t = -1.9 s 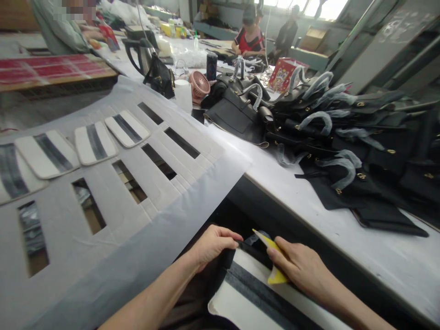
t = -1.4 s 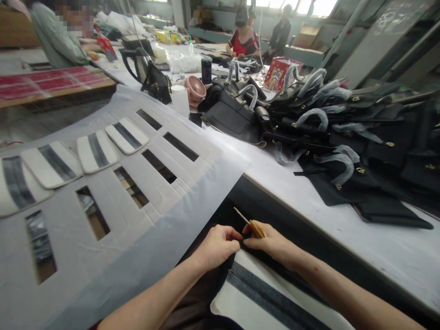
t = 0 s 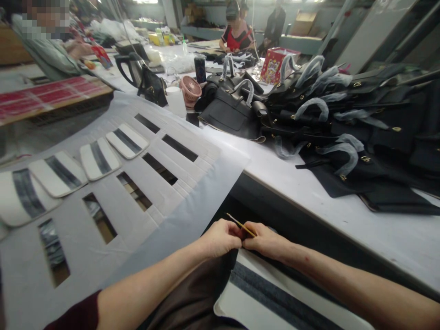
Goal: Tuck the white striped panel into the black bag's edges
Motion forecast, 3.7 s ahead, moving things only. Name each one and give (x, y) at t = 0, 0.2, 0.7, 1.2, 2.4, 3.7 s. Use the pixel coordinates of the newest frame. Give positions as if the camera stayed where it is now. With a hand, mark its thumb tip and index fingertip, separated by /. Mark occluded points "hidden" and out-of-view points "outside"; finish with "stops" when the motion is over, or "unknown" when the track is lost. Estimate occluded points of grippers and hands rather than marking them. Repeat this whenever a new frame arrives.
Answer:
black bag with white striped panel: (276, 299) (282, 296) (277, 292) (275, 290) (279, 295) (265, 296)
yellow scraper tool: (247, 230) (248, 226) (247, 227) (247, 226) (250, 227) (261, 222)
right hand: (246, 245)/(244, 239) (245, 242)/(243, 239) (245, 243)/(241, 238) (245, 243)/(242, 238) (248, 245)/(240, 239) (244, 211)/(237, 215)

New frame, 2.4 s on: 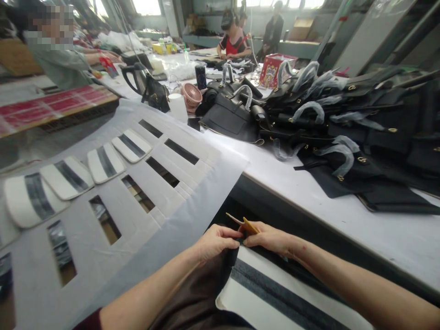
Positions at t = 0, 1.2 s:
black bag with white striped panel: (276, 293) (263, 294)
yellow scraper tool: (249, 227) (257, 221)
right hand: (246, 245)/(239, 239) (241, 210)/(235, 215)

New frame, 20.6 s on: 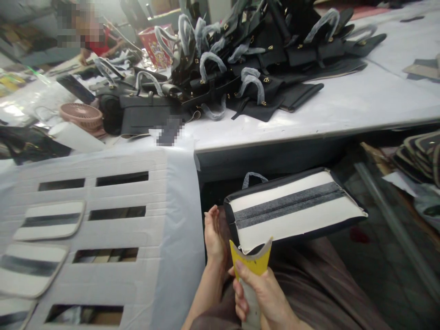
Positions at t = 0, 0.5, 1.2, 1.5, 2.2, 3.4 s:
black bag with white striped panel: (292, 207) (297, 208) (300, 204) (302, 201) (305, 200) (310, 214)
yellow scraper tool: (252, 277) (249, 286) (258, 272) (263, 267) (274, 253) (340, 320)
left hand: (207, 212)/(218, 206) (239, 201)/(244, 191) (242, 201)/(247, 192) (243, 200)/(248, 192) (248, 198)/(250, 190) (214, 225)/(212, 213)
right hand: (238, 259)/(231, 272) (236, 256)/(229, 270) (239, 255)/(232, 272) (240, 255)/(235, 273) (245, 253)/(245, 279) (300, 287)/(279, 293)

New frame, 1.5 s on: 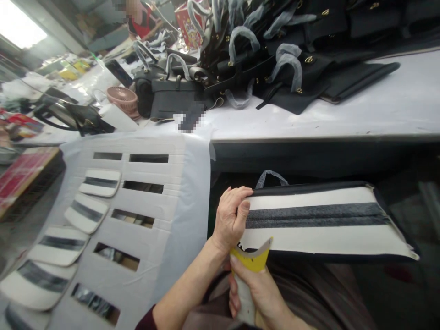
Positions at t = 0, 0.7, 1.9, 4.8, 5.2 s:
black bag with white striped panel: (318, 218) (322, 217) (323, 235) (307, 214) (302, 218)
yellow scraper tool: (249, 277) (265, 266) outside (417, 104) outside
left hand: (247, 202)/(254, 193) (253, 200)/(258, 192) (215, 218)/(216, 206) (233, 194)/(237, 189) (241, 194)/(242, 191)
right hand: (232, 254)/(226, 268) (238, 254)/(235, 277) (288, 309)/(266, 303) (411, 119)/(416, 109) (396, 164)/(367, 175)

